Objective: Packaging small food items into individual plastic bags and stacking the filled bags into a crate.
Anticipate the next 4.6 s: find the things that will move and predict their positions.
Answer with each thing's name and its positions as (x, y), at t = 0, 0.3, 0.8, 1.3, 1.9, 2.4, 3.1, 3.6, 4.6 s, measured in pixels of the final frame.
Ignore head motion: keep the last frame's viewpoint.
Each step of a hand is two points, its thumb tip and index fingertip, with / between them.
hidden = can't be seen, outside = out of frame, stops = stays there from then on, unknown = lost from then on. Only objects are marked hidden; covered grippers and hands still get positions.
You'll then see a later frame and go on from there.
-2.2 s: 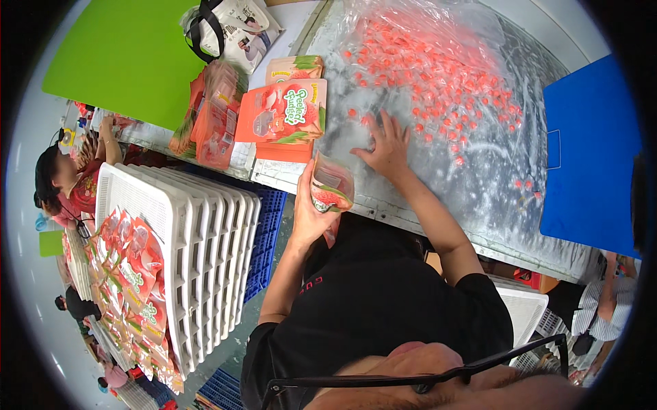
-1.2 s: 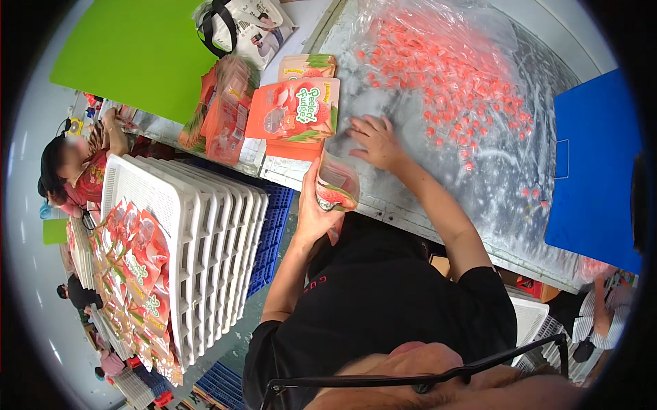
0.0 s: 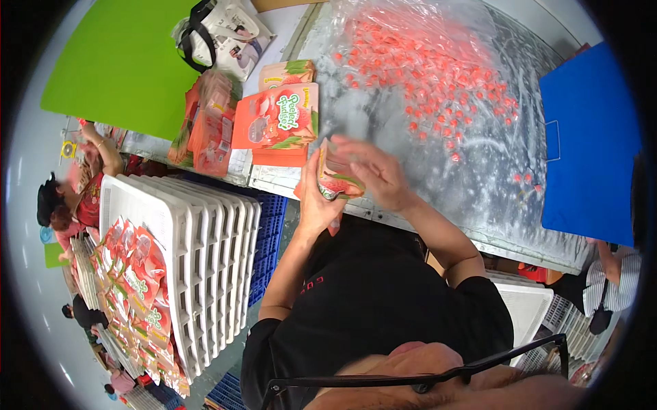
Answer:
pink peach fudge pouch: (337, 177) (337, 180) (326, 187) (315, 187) (340, 181) (345, 166) (359, 168) (344, 186) (357, 195)
handful of wrapped pink candies: (419, 125) (416, 122) (380, 161) (361, 170) (389, 156) (346, 165) hidden hidden hidden
left hand: (346, 194)/(316, 150) (344, 195)/(313, 151) (338, 200)/(305, 160) (331, 201)/(294, 157) (354, 193)/(313, 153) (363, 184)/(330, 142) (377, 179)/(335, 138) (329, 189)/(324, 143) (337, 169)/(348, 164)
right hand: (352, 167)/(344, 149) (394, 125)/(402, 108) (399, 150)/(401, 130) (352, 186)/(347, 163) (379, 142)/(378, 144) (346, 146)/(342, 142) (357, 171)/(359, 155) (352, 200)/(349, 196) (361, 200)/(365, 192)

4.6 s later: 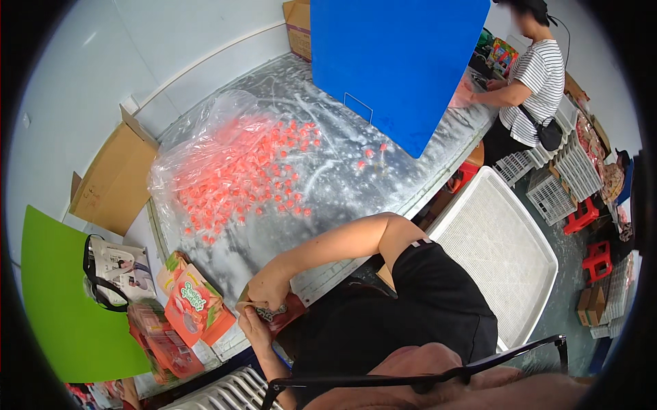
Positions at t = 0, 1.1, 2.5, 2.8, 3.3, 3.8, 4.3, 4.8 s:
pink peach fudge pouch: (273, 306) (278, 298) (276, 303) (277, 308) (275, 308) (244, 335) outside outside
left hand: (245, 305)/(251, 294) (244, 300)/(250, 295) (245, 304)/(233, 301) (249, 302)/(243, 296) (241, 316)/(246, 306) (214, 359)/(223, 346) unknown
right hand: (276, 307)/(274, 300) (259, 275)/(263, 278) (257, 281)/(254, 282) (258, 292)/(253, 290) (258, 286)/(256, 290) (222, 294)/(215, 301) (243, 290)/(244, 296) (246, 293)/(247, 295)

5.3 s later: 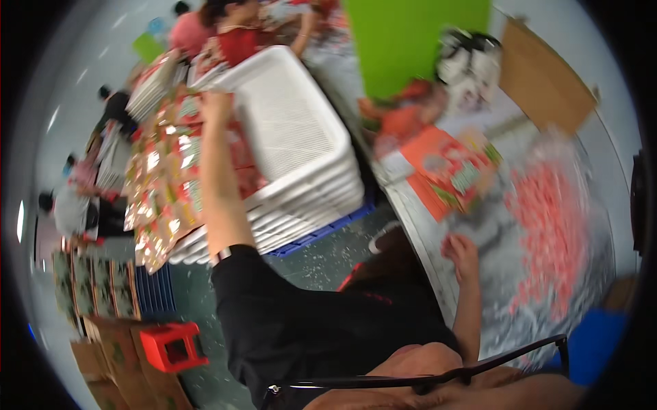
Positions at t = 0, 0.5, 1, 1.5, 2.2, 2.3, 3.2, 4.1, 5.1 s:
pink peach fudge pouch: (193, 107) (231, 93) stops
pink peach fudge pouch: (450, 167) (450, 167) (452, 167) (451, 167) (457, 208) (438, 218) (442, 279) (428, 267) (429, 267)
handful of wrapped pink candies: hidden hidden hidden hidden hidden (533, 306) (531, 299) (502, 291) (498, 302)
left hand: (224, 102)/(219, 99) (483, 193)/(471, 177) (470, 194)/(465, 188) (468, 193)/(460, 193) (468, 234)/(460, 231) (471, 247)/(464, 242) (435, 288)/(459, 272) (425, 276)/(448, 250) (426, 275)/(449, 251)
right hand: (453, 237)/(447, 238) (467, 245)/(461, 244) (468, 248)/(463, 246) (470, 243)/(470, 238) (433, 252)/(443, 232) (429, 263)/(437, 239) (510, 291)/(526, 285) (486, 299)/(506, 291) (477, 298)/(496, 287)

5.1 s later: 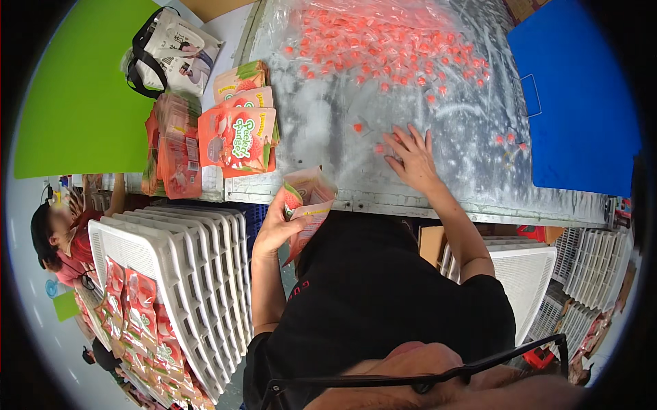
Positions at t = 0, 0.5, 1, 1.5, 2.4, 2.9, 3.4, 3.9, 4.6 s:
pink peach fudge pouch: (307, 208) (316, 194) (325, 186) (335, 186) (326, 175) (300, 187) (288, 190) (277, 189) (279, 188)
handful of wrapped pink candies: (395, 149) (377, 165) (375, 175) (382, 160) hidden hidden hidden hidden hidden
handful of wrapped pink candies: hidden hidden hidden hidden (380, 80) (362, 103) (351, 149) (354, 143) (338, 162)
left hand: (307, 221)/(301, 180) (320, 210)/(309, 171) (338, 201)/(332, 162) (349, 200)/(337, 163) (335, 195)/(309, 159) (315, 202)/(287, 170) (304, 201)/(277, 176) (294, 196)/(265, 177) (296, 199)/(268, 177)
right hand: (386, 160)/(386, 135) (377, 171)/(375, 162) (363, 177)/(361, 174) (381, 134)/(368, 152) (349, 141)/(351, 117) (348, 119)/(349, 96) (376, 128)/(370, 111) (386, 115)/(375, 107) (332, 171)/(330, 160)

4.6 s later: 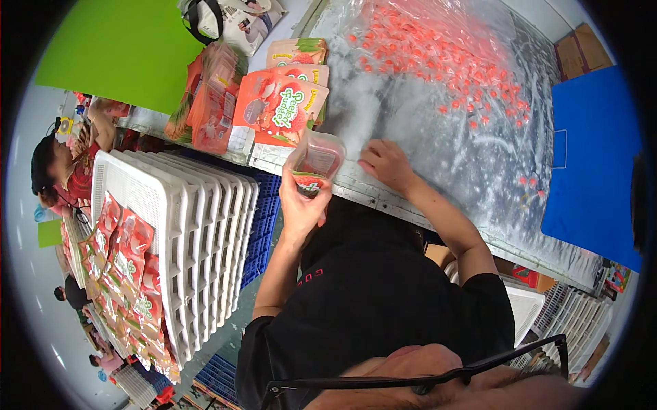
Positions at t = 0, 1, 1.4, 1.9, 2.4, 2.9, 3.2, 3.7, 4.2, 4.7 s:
pink peach fudge pouch: (315, 167) (357, 165) (345, 167) (333, 165) (332, 165) (332, 167) (330, 165) (345, 164) (366, 159) (360, 152)
handful of wrapped pink candies: hidden (457, 103) (429, 112) (403, 140) (401, 147) (401, 147) (392, 147) (396, 159) (400, 146) (360, 146)
left hand: (330, 182)/(307, 153) (362, 188)/(344, 149) (351, 184)/(334, 149) (345, 183)/(325, 151) (345, 183)/(326, 152) (344, 184)/(325, 151) (342, 184)/(323, 152) (348, 185)/(329, 145) (376, 177)/(361, 137) (386, 177)/(337, 128)
right hand: (364, 165)/(365, 155) (412, 113)/(400, 106) (427, 109)/(431, 94) (426, 135)/(433, 114) (434, 151)/(435, 135) (422, 162)/(424, 138) (381, 162)/(380, 133) (387, 159)/(386, 150) (420, 124)/(410, 117) (378, 170)/(380, 158)

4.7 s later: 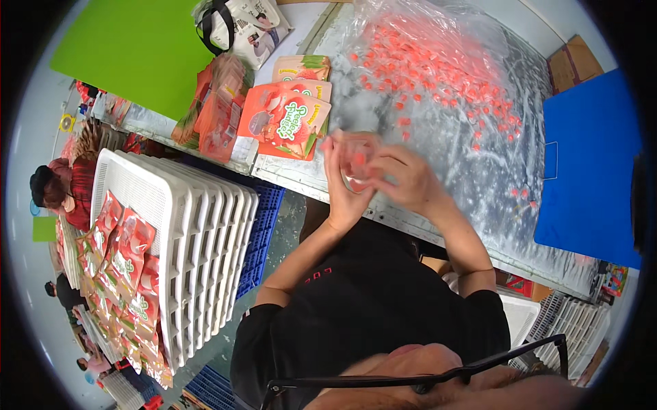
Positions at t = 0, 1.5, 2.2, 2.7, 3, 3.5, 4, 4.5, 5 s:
pink peach fudge pouch: (358, 164) (365, 184) (354, 175) (358, 185) (354, 187) (353, 188) (351, 185) (90, 234) (107, 241)
left hand: (382, 188)/(338, 141) (365, 188)/(366, 166) (340, 164)/(342, 156) (339, 163)/(348, 160) (329, 159)/(340, 159) (382, 196)/(360, 163) (326, 165)/(320, 155) (80, 248)/(78, 244) (196, 128)/(187, 127)
right hand: (375, 180)/(377, 169) (383, 193)/(381, 189) (377, 152)/(374, 148) (368, 159)/(362, 155) (368, 153)/(363, 155) (366, 159)/(363, 160) (367, 149)/(362, 145) (346, 150)/(341, 151) (374, 159)/(370, 161)

